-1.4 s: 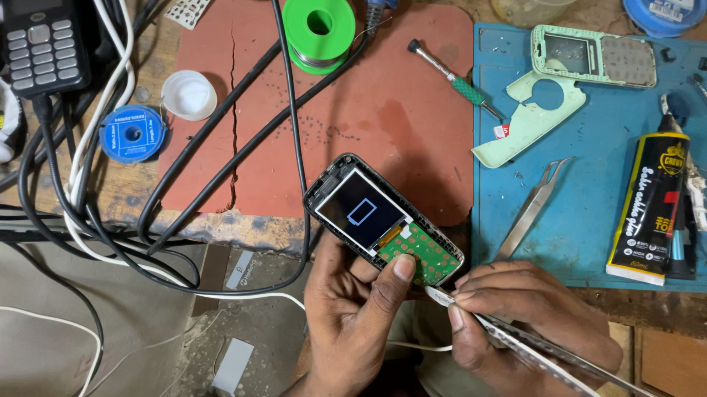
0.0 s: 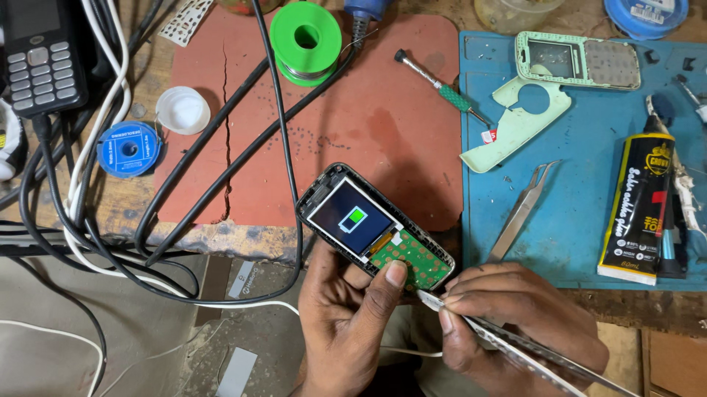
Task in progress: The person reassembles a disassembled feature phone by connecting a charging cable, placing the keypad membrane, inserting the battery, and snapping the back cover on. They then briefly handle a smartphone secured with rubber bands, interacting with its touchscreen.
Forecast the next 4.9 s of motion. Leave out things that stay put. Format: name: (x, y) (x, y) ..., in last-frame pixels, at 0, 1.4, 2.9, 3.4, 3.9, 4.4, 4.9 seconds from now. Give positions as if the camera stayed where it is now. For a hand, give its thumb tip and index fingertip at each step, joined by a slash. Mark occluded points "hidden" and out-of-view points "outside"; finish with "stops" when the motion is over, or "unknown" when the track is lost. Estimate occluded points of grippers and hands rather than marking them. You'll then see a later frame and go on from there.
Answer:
opened black feature phone: (373, 232) (375, 230) (361, 224) (362, 223) (369, 224) (393, 233) (416, 251)
white charging cable: (420, 353) (421, 354) (450, 346) (452, 346) (453, 346) (468, 388) outside
long straight metal tweezers: (530, 353) (537, 357) (473, 214) stops
left hand: (396, 270)/(376, 224) (396, 272)/(376, 221) (377, 260)/(359, 211) (376, 261)/(356, 208) (380, 260)/(368, 215) (375, 278)/(394, 222) (404, 327)/(419, 240)
right hand: (445, 301)/(464, 285) (447, 310)/(462, 289) (518, 250)/(573, 227) (634, 332)/(677, 325) (626, 345)/(653, 338) (603, 332)/(622, 328) (579, 339)/(598, 333)

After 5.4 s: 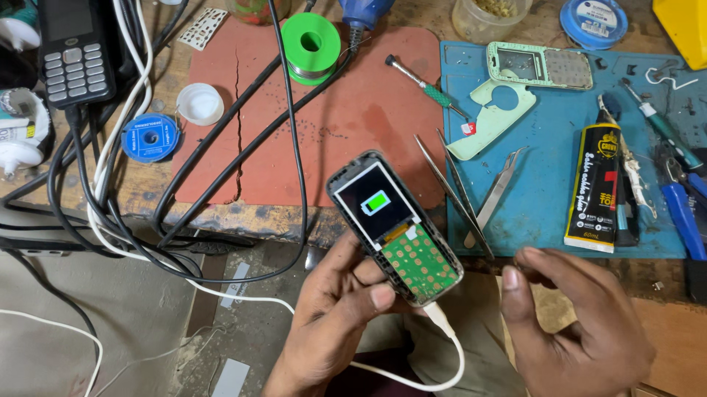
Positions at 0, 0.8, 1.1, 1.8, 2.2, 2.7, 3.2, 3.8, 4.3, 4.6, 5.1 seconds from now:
opened black feature phone: (394, 227) (386, 222) (391, 224) (399, 230) (398, 229) (393, 230) (394, 229) (387, 227) (367, 227) (316, 197) (330, 170)
white charging cable: (460, 364) (454, 356) (456, 356) (456, 361) (457, 360) (430, 382) (433, 380) (401, 370) (434, 367) (418, 325) (414, 318)
curved-tip metal tweezers: (495, 194) (615, 183) (580, 327) (504, 333) (505, 336) (447, 332) (448, 331) (429, 334) (454, 350) (648, 297) (557, 288)
left hand: (382, 294)/(390, 215) (374, 284)/(384, 214) (381, 285)/(390, 218) (382, 300)/(395, 225) (386, 301)/(398, 226) (399, 302)/(391, 221) (402, 307)/(392, 227) (394, 301)/(384, 221) (376, 295)/(365, 224) (335, 261)/(320, 195) (342, 236)/(309, 153)
right hand: (516, 274)/(534, 261) (625, 204)/(627, 181) (588, 337)/(592, 307) (489, 333)/(494, 312) (485, 334)/(492, 320) (455, 365)/(468, 356) (461, 358)/(478, 359) (443, 354)/(450, 364) (444, 371)/(483, 362) (668, 378)/(619, 306) outside/(671, 260)

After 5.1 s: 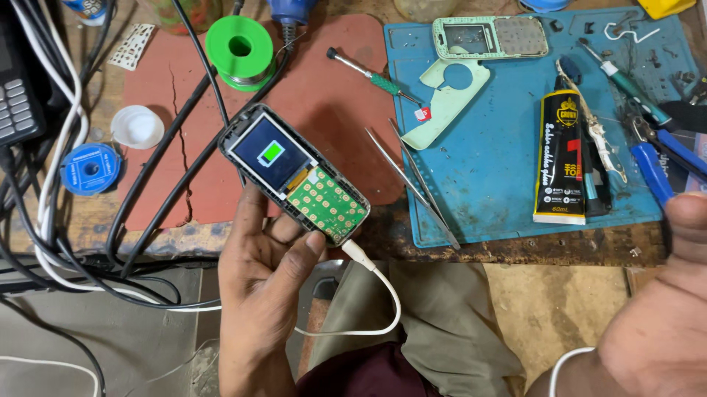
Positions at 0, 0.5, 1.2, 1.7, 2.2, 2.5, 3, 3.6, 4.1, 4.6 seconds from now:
opened black feature phone: (294, 174) (312, 173) (320, 172) (318, 172) (320, 172) (305, 177) (327, 197) (330, 197) (332, 196) (348, 187)
white charging cable: (397, 313) (403, 303) (402, 302) (372, 327) (381, 329) (382, 336) (388, 352) (392, 353) (386, 352) (394, 355)
curved-tip metal tweezers: (513, 276) (425, 280) (409, 276) (353, 275) (385, 298) (367, 305) (380, 310) (376, 310) (379, 308) (376, 292)
left hand: (314, 240)/(272, 159) (320, 244)/(279, 159) (326, 252)/(282, 161) (334, 253)/(279, 161) (321, 252)/(286, 166) (300, 244)/(276, 167) (331, 271)/(287, 165) (331, 270)/(289, 167) (334, 266)/(290, 167) (359, 272)/(309, 162)
right hand: (697, 276)/(650, 221) (459, 304)/(444, 241) (409, 271)/(421, 251) (383, 299)/(395, 283) (397, 288)/(411, 270) (399, 319)/(417, 297) (420, 338)/(435, 330) (417, 334)/(433, 323) (406, 337)/(421, 337) (407, 320)/(420, 307)

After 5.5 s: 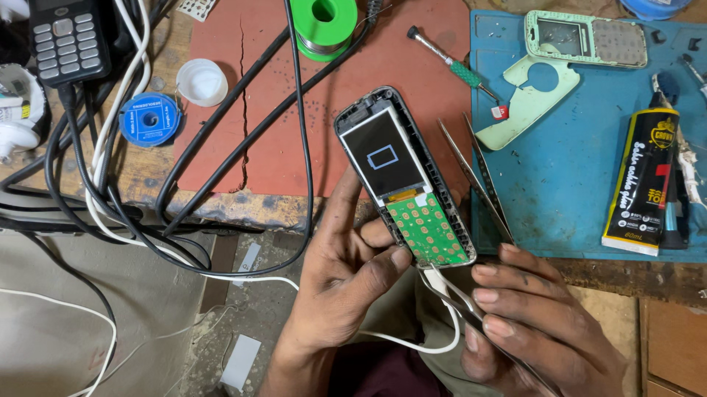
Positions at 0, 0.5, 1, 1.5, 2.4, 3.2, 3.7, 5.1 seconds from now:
opened black feature phone: (404, 178) (404, 175) (402, 181) (413, 203) (484, 325) (435, 271) (389, 229) (374, 217)
white charging cable: (453, 340) (457, 340) (453, 331) (432, 351) (282, 321) (415, 379) (406, 366) (406, 350)
curved-tip metal tweezers: (475, 318) (583, 282) (573, 212) (559, 195) stops
mint green phone front cover: (585, 39) (585, 39) (585, 39) (585, 39) (585, 39) (596, 26) (470, 164) (448, 169)
left hand: (398, 256)/(369, 156) (396, 260)/(374, 157) (394, 259)/(384, 171) (400, 279)/(395, 192) (436, 375)/(466, 286) (397, 333)/(403, 236) (371, 297)/(362, 208) (366, 283)/(345, 201)
right hand: (466, 328)/(497, 318) (565, 278)/(602, 263) (544, 234)/(559, 203) (545, 202)/(565, 176) (501, 187)/(548, 133) (606, 82)/outside (476, 213)/(501, 120) outside

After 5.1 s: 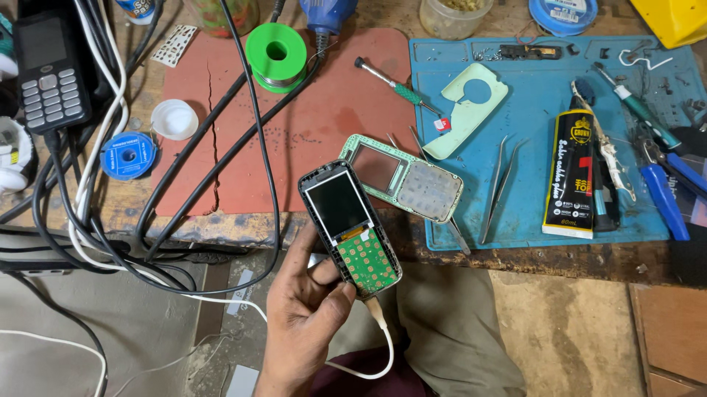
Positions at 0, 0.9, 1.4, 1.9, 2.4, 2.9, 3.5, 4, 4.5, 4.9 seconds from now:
opened black feature phone: (350, 229) (340, 261) (345, 261) (376, 251) (390, 253) stops
white charging cable: (390, 355) (362, 383) (356, 385) (390, 385) (411, 391) (409, 388) stops
white keypad membrane: hidden (439, 268) (412, 282) (434, 296) (414, 295) (412, 293) (410, 296) stops
left hand: (346, 293)/(322, 217) (374, 283)/(336, 237) (397, 292)/(339, 237) (363, 303)/(369, 226) (374, 332)/(360, 216) (380, 339)/(351, 216) (385, 348)/(345, 217) (377, 352)/(347, 215) (391, 344)/(344, 221) (393, 342)/(344, 221)
right hand: (675, 296)/(672, 272) (468, 292)/(457, 278) (450, 294)/(454, 270) (456, 310)/(455, 295) (439, 303)/(438, 285) (438, 303)/(437, 286) (436, 307)/(439, 285) (436, 310)/(438, 286) stops

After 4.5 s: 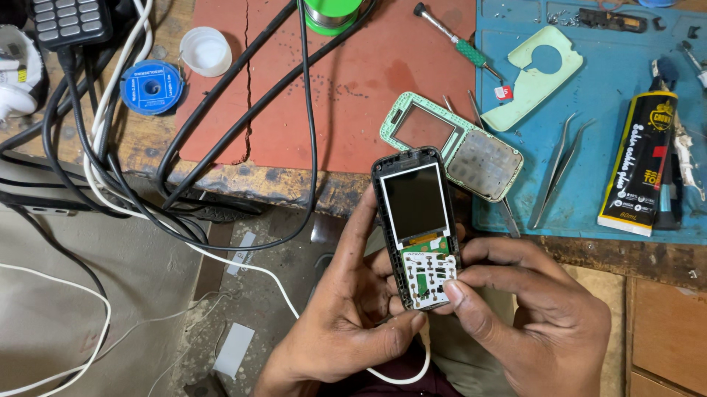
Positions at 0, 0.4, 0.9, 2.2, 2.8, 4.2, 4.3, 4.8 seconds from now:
opened black feature phone: (415, 227) (415, 228) (417, 226) (427, 228) (426, 228) (440, 239) (439, 239) (425, 244)
white keypad membrane: (430, 278) (428, 280) (430, 280) (434, 276) (434, 275) (444, 288) (444, 288) (429, 294)
left hand: (411, 321)/(371, 190) (413, 320)/(371, 191) (412, 308)/(372, 188) (419, 313)/(384, 192) (419, 311)/(384, 191) (420, 328)/(396, 200) (425, 326)/(396, 200) (420, 279)/(428, 228)
right hand: (456, 294)/(462, 270) (457, 295)/(461, 272) (453, 294)/(461, 270) (457, 287)/(468, 266) (457, 288)/(464, 269) (468, 278)/(470, 240) (467, 278)/(467, 241) (459, 288)/(464, 248)

